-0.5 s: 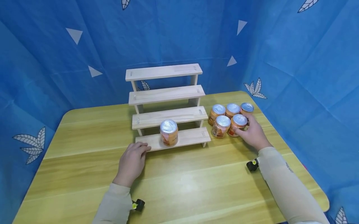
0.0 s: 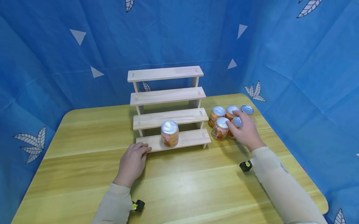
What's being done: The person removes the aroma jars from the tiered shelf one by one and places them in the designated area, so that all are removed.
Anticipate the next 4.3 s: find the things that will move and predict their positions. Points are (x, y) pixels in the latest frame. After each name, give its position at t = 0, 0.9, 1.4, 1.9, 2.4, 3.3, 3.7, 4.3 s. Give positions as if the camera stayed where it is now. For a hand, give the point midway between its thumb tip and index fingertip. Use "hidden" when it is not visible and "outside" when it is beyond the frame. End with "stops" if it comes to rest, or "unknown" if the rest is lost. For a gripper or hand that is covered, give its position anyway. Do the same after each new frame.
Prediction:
orange aroma jar with silver lid: (170, 134) (170, 134) (170, 134) (170, 133) (173, 134) (204, 124) (224, 118) (250, 111)
right hand: (230, 117) (194, 125) (177, 131) (171, 130) (172, 131) (203, 120) (224, 113) (251, 106)

